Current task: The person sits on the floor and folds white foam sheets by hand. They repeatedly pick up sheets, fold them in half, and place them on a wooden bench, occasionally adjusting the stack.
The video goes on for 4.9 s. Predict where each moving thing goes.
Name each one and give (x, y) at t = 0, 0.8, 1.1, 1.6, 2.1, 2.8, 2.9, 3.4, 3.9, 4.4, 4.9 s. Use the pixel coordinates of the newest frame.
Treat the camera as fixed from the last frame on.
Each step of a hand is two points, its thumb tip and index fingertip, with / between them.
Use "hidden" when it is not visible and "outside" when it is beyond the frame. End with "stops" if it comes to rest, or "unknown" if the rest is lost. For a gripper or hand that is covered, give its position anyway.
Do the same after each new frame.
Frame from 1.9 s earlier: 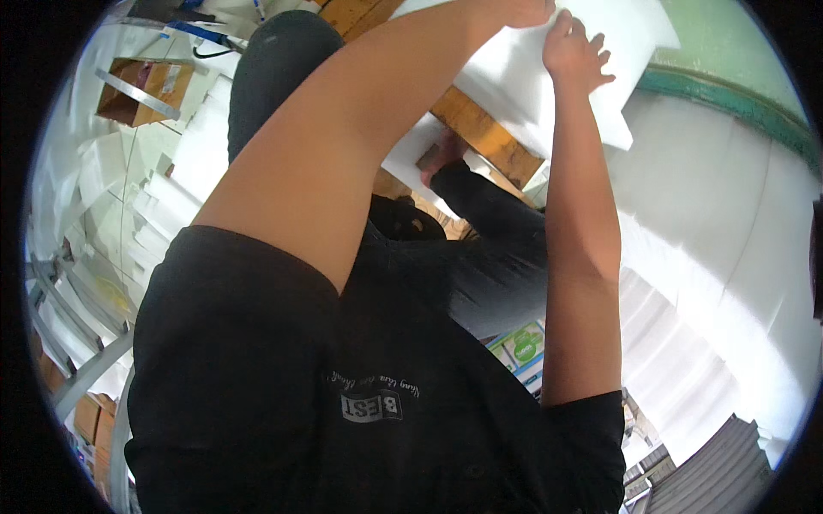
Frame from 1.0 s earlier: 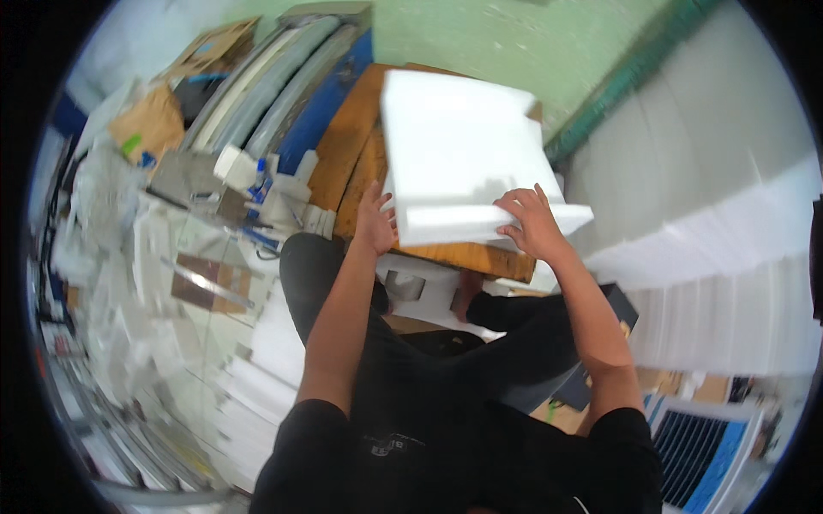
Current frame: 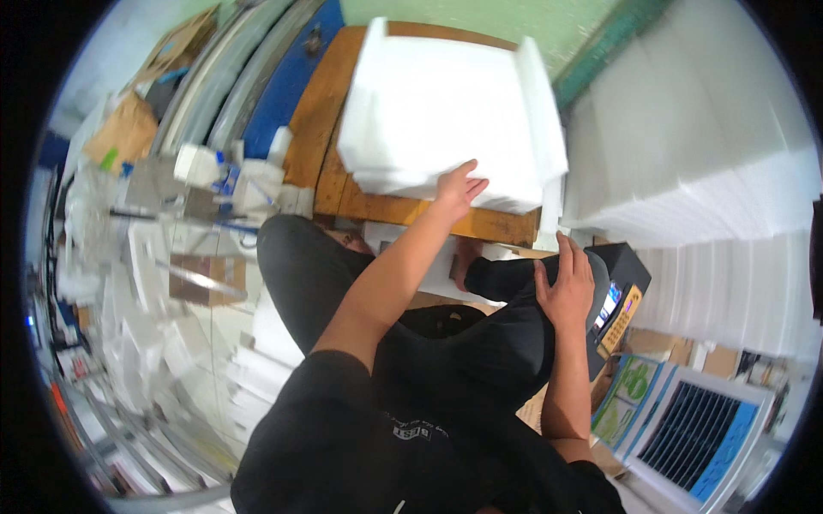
long white foam strip: hidden (270, 376) (270, 376) (270, 376) (270, 373) (269, 366) (226, 385) (248, 106) (499, 39) (594, 87) (547, 49)
long white foam strip: hidden (254, 399) (254, 399) (270, 396) (266, 388) (259, 368) (214, 374) (209, 137) (429, 40) (441, 56) (433, 99)
left hand: (473, 160)/(472, 162) (228, 318)/(231, 305) (287, 384)/(282, 394) (325, 405)/(327, 409) (311, 376)/(313, 385) (281, 372)/(266, 363) (235, 371)/(241, 350) (261, 215)/(263, 196) (452, 81)/(454, 91) (500, 101)/(475, 104) (508, 129)/(504, 128)
right hand: (541, 264)/(561, 234) (512, 228)/(520, 196) (501, 219)/(504, 185) (490, 216)/(492, 189) (487, 227)/(486, 200) (475, 244)/(478, 218) (472, 254)/(478, 231) (460, 263)/(475, 214) (512, 102)/(522, 100) (595, 99)/(590, 94) (529, 92)/(536, 84)

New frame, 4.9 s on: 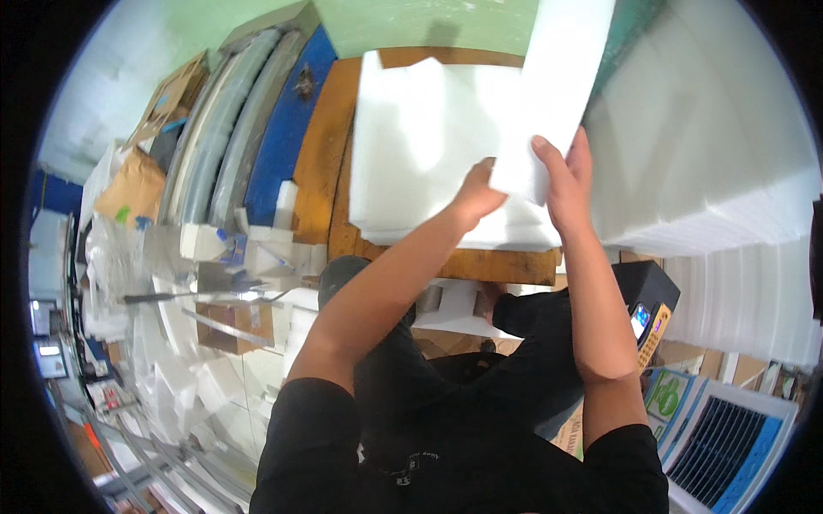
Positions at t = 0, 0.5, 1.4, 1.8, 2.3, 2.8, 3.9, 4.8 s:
long white foam strip: (556, 84) (304, 97) (239, 122) (228, 120) (221, 121) (230, 119) (224, 84) (207, 112)
left hand: (521, 171)/(517, 166) (525, 303)/(531, 287) (531, 291)/(545, 268) (530, 286)/(544, 262) (526, 285)/(537, 261) (523, 283)/(536, 258) (530, 274)/(539, 257) (519, 271)/(527, 252)
right hand: (540, 137)/(547, 122) (392, 126)/(355, 77) (275, 123)/(238, 109) (244, 126)/(216, 113) (209, 132)/(188, 117) (189, 130)/(175, 113) (217, 111)/(225, 85) (170, 120)/(168, 97)

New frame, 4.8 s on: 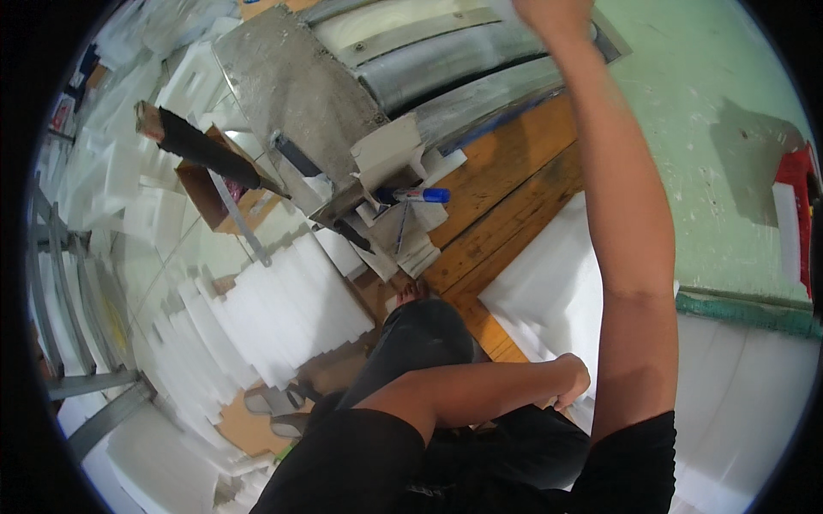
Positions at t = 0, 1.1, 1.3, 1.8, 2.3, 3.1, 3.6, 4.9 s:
long white foam strip: (507, 8) (591, 15) (672, 146) (638, 284) (702, 229) (501, 6) (668, 89) (583, 365)
left hand: (550, 408)/(558, 396) (619, 378)/(624, 365) (647, 294)/(646, 286) (591, 163)/(635, 172) (618, 179)/(622, 161) (538, 150)/(557, 146) (590, 189)/(575, 167) (574, 283)/(581, 253)
right hand: outside (623, 25)/(584, 17) (682, 175)/(650, 139) (666, 347)/(649, 298) (651, 216)/(659, 190) outside (697, 114)/(659, 98) (586, 420)/(605, 402)

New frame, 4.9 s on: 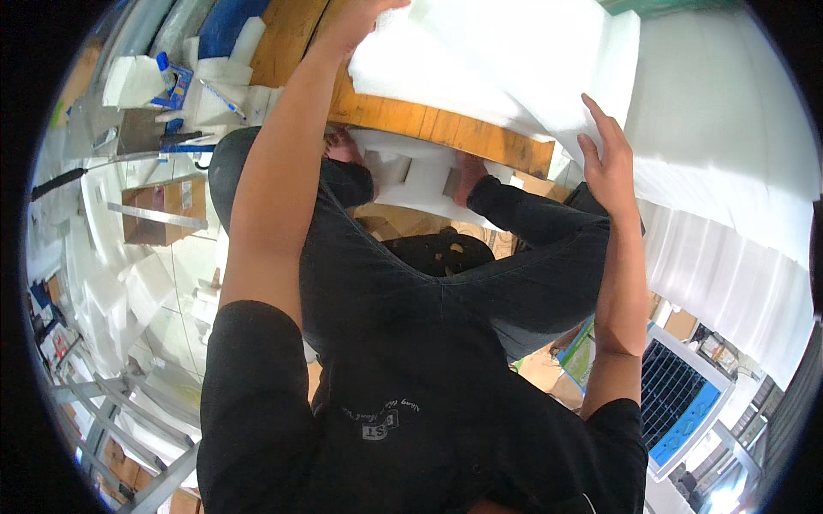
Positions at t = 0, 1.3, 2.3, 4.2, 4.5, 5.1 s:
long white foam strip: (508, 67) (473, 73) (471, 73) (512, 69) (523, 79) (497, 59)
left hand: outside outside outside (411, 21)/outside (546, 117)/(589, 118) (505, 67)/(548, 93)
right hand: (583, 137)/(584, 98) (567, 122)/(551, 84) (569, 121)/(548, 86) (607, 108)/(603, 85) (599, 131)/(594, 122) (556, 122)/(576, 92)

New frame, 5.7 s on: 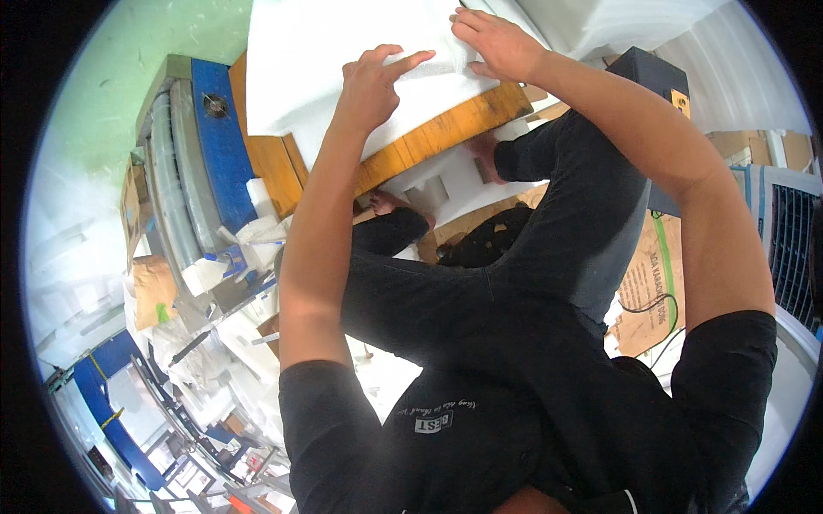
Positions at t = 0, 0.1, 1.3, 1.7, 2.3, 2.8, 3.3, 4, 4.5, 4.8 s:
long white foam strip: (366, 84) (368, 82) (356, 85) (350, 99) (402, 77) (405, 77) (404, 84) (388, 89) (391, 85) (383, 84)
left hand: (384, 79)/(430, 55) (384, 78)/(430, 53) (445, 64)/(438, 45) (449, 64)/(440, 47) (381, 72)/(374, 43) (369, 68)/(371, 53) (367, 66)/(370, 53) (283, 95)/(237, 118) (307, 83)/(284, 106) (312, 87)/(286, 108)
right hand: (472, 57)/(453, 29) (470, 58)/(453, 29) (479, 56)/(460, 26) (477, 54)/(467, 28) (467, 37)/(454, 11) (439, 42)/(438, 24) (429, 48)/(423, 27) (448, 38)/(427, 15) (430, 53)/(425, 21) (428, 55)/(425, 22)

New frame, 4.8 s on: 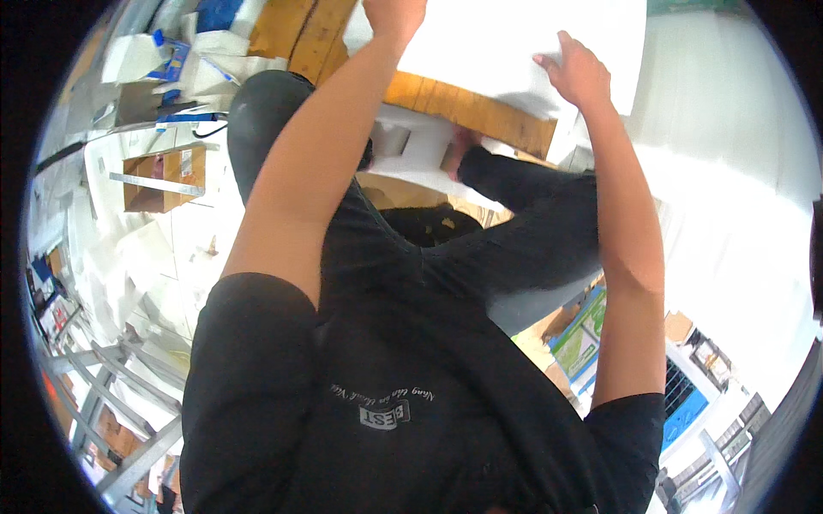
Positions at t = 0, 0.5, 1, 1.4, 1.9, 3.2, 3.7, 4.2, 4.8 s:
long white foam strip: (482, 36) (478, 16) (473, 18) (473, 17) (481, 14) (487, 16) (494, 27) (489, 39) (495, 42)
right hand: (536, 58)/(560, 38) outside outside outside (494, 0)/outside outside outside stops

